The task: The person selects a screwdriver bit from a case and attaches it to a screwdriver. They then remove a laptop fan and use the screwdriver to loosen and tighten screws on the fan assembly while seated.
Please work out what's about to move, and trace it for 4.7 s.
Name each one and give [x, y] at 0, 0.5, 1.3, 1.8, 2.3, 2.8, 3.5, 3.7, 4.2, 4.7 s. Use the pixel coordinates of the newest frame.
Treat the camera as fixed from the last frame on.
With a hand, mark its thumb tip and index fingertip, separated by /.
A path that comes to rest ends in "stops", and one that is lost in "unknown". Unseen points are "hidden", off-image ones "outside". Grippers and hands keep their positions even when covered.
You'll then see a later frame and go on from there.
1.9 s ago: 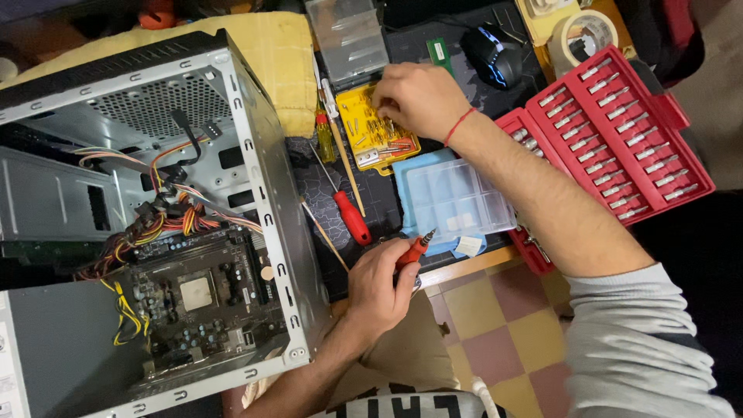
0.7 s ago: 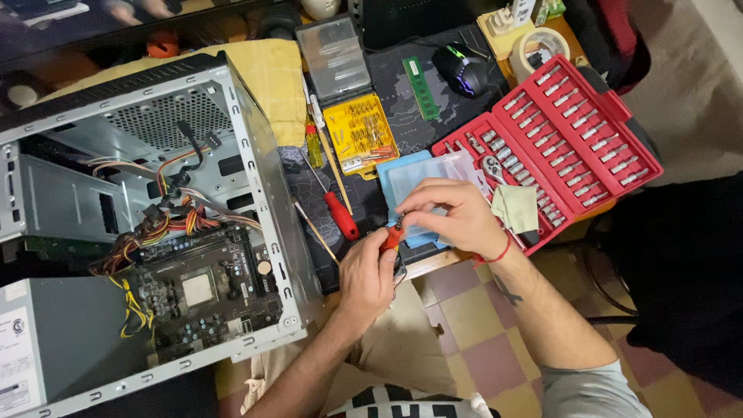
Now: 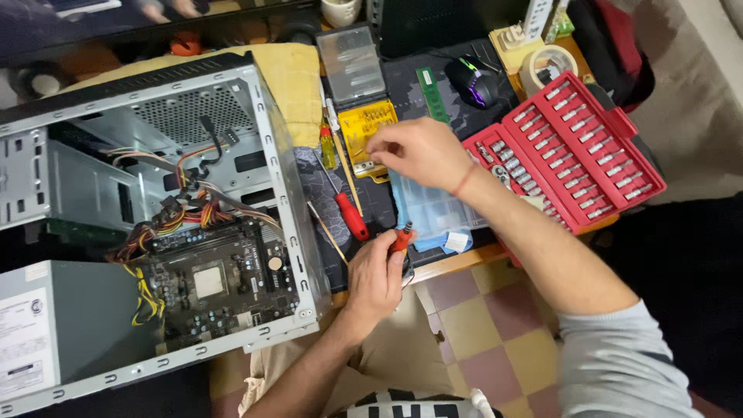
red and yellow bit screwdriver: [399, 242] [401, 242] [403, 241] [402, 241] [402, 241] [399, 245] [398, 300] [404, 317] [461, 337] [457, 339]
small metal screwdriver bit: hidden hidden hidden hidden [421, 215] [411, 235] [411, 294] [409, 306] [466, 315] [454, 321]
left hand: [402, 253]/[402, 232] [400, 255]/[400, 235] [401, 255]/[400, 235] [403, 255]/[400, 233] [404, 254]/[400, 233] [401, 255]/[401, 235] [404, 300]/[392, 279] [412, 318]/[393, 302] [378, 356]/[371, 336] [387, 302]/[374, 252]
right hand: [374, 154]/[373, 148] [357, 148]/[357, 144] [355, 158]/[353, 153] [355, 146]/[350, 139] [424, 212]/[419, 207] [416, 227]/[408, 232] [407, 312]/[399, 299] [402, 342]/[398, 319] [462, 335]/[447, 322] [461, 339]/[442, 321]

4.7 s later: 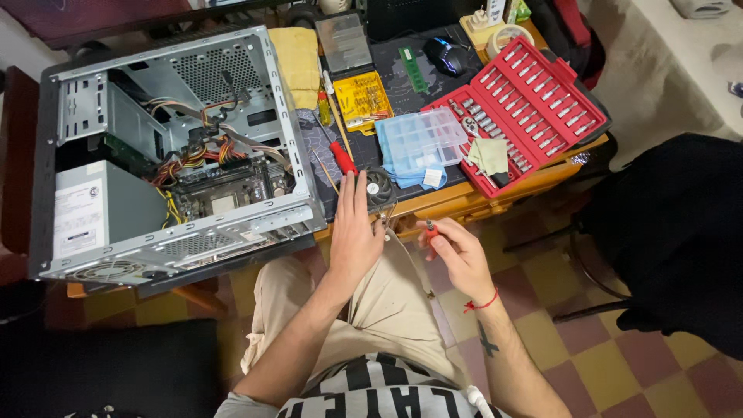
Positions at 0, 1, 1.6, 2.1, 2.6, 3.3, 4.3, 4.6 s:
red and yellow bit screwdriver: [432, 237] [443, 231] [442, 242] [396, 268] [364, 292] [352, 294] [344, 298] [339, 303]
black cooling fan with heatsink: [375, 189] [384, 210] [376, 254] [344, 283] [315, 290] [287, 309] [288, 306] [280, 301]
small metal screwdriver bit: [428, 222] [429, 213] [437, 227] [376, 260] [340, 275] [306, 288] [302, 283] [294, 287]
left hand: [375, 223]/[362, 172] [382, 234]/[368, 193] [384, 269]/[352, 220] [357, 312]/[308, 240] [300, 308]/[294, 258] [238, 330]/[291, 254] [259, 355]/[297, 246] [293, 343]/[286, 248]
right hand: [434, 236]/[419, 223] [441, 235]/[439, 218] [439, 249]/[437, 232] [392, 275]/[389, 257] [358, 298]/[357, 280] [345, 299]/[342, 282] [349, 296]/[338, 296] [336, 304]/[321, 297]

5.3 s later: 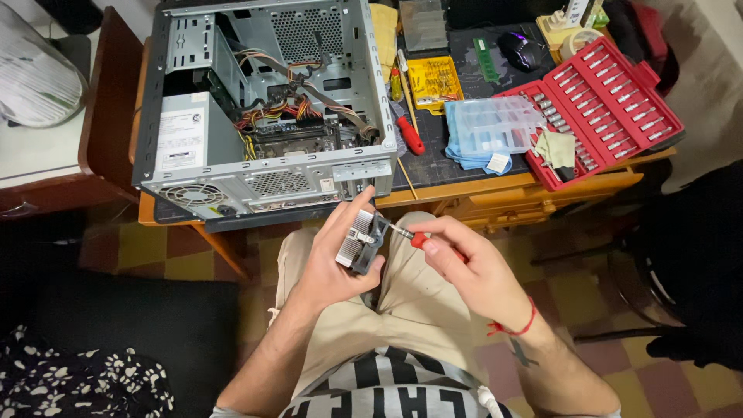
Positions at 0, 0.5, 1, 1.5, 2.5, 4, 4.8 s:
red and yellow bit screwdriver: [424, 242] [416, 246] [415, 240] [416, 237] [416, 244] [416, 236] [450, 231]
left hand: [383, 253]/[366, 187] [382, 260]/[370, 187] [378, 257]/[368, 185] [376, 251]/[368, 183] [379, 258]/[363, 191] [375, 254]/[366, 185] [353, 236]/[385, 196]
right hand: [429, 243]/[407, 233] [418, 252]/[402, 231] [421, 246]/[400, 234] [417, 242]/[399, 230] [424, 244]/[395, 238] [414, 239]/[397, 227] [438, 241]/[459, 221]

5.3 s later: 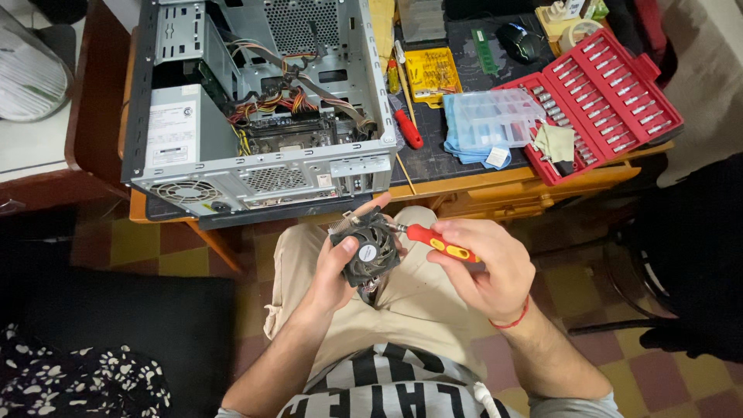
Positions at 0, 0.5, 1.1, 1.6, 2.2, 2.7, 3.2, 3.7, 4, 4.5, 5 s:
red and yellow bit screwdriver: [437, 240] [420, 246] [429, 247] [429, 262] [469, 252] [445, 263] [437, 254] [420, 252] [417, 252] [410, 250] [408, 248]
black cooling fan with heatsink: [367, 250] [371, 251] [373, 247] [370, 257] [369, 265] [371, 265] [358, 247] [359, 250] [359, 246] [355, 239] [355, 238]
small metal screwdriver bit: [390, 225] [393, 224] [393, 222] [389, 230] [405, 236] [393, 235] [387, 229] [389, 235] [390, 236] [385, 229] [382, 225]
left hand: [353, 241]/[384, 196] [369, 252]/[382, 194] [369, 250]/[379, 191] [356, 252]/[385, 196] [342, 256]/[386, 205] [349, 260]/[387, 202] [374, 267]/[359, 192] [376, 267]/[371, 198] [370, 267]/[374, 196] [369, 258]/[371, 190] [368, 257]/[370, 188]
right hand: [429, 252]/[443, 234] [419, 259]/[422, 254] [417, 250]/[423, 225] [417, 289]/[442, 251] [476, 278]/[504, 242] [434, 284]/[468, 256] [421, 261]/[443, 243] [431, 252]/[402, 251] [423, 251]/[398, 233] [407, 255]/[388, 231] [412, 251]/[389, 227]

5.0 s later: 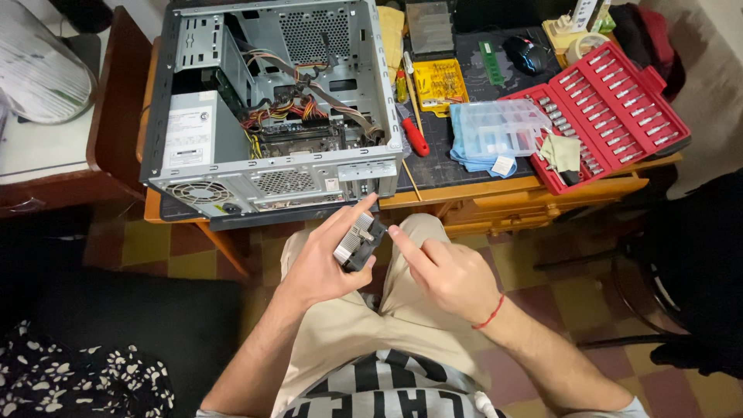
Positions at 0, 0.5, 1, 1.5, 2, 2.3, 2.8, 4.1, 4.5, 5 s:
red and yellow bit screwdriver: [412, 253] [421, 241] [444, 228] [454, 236] [451, 257] [438, 259] [431, 259] [418, 250] [430, 244] [434, 234]
black cooling fan with heatsink: [360, 242] [362, 239] [359, 251] [363, 254] [368, 258] [370, 259] [374, 259] [379, 253] [378, 254] [373, 251]
small metal screwdriver bit: [387, 230] [394, 228] [408, 211] [395, 223] [395, 232] [391, 232] [393, 234] [395, 227] [393, 224] [388, 221]
left hand: [373, 261]/[376, 193] [381, 251]/[373, 190] [343, 242]/[376, 195] [342, 243]/[384, 200] [350, 251]/[383, 200] [353, 252]/[385, 200] [361, 260]/[385, 200] [369, 254]/[387, 200] [367, 251]/[385, 201] [357, 243]/[381, 199]
right hand: [416, 256]/[394, 232] [413, 247]/[407, 227] [432, 234]/[438, 205] [433, 243]/[468, 224] [425, 266]/[457, 249] [413, 263]/[441, 252] [417, 262]/[438, 258] [416, 263]/[423, 255] [437, 259]/[439, 231] [436, 245]/[455, 215]

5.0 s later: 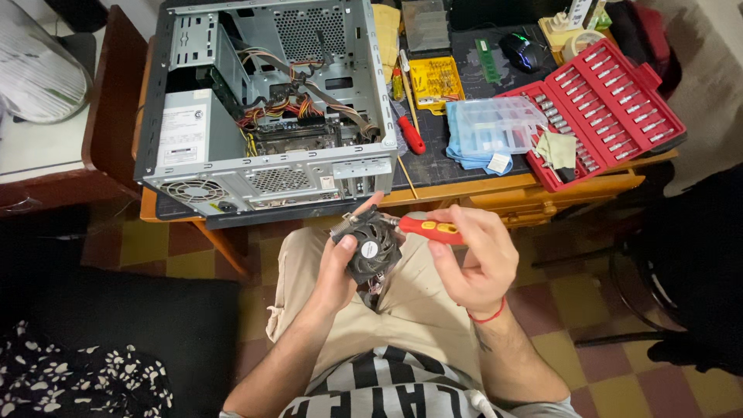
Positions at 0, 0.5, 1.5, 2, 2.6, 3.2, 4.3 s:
red and yellow bit screwdriver: [430, 230] [464, 200] [481, 214] [484, 198] [483, 191] [485, 186] [472, 198]
black cooling fan with heatsink: [369, 247] [377, 255] [451, 202] [459, 187] [454, 164] [450, 159] [455, 155]
small metal screwdriver bit: [383, 217] [448, 166] [476, 190] [484, 176] [472, 170] [473, 166] [486, 181]
left hand: [353, 240]/[377, 196] [360, 243]/[395, 200] [440, 191]/[442, 172] [470, 214]/[447, 162] [465, 185]/[441, 141] [452, 181]/[438, 145] [480, 220]/[473, 187]
right hand: [431, 240]/[450, 211] [469, 208]/[482, 211] [461, 216]/[472, 193] [470, 195]/[473, 182] [466, 186]/[473, 175] [470, 180]/[473, 167] [474, 199]/[479, 186]

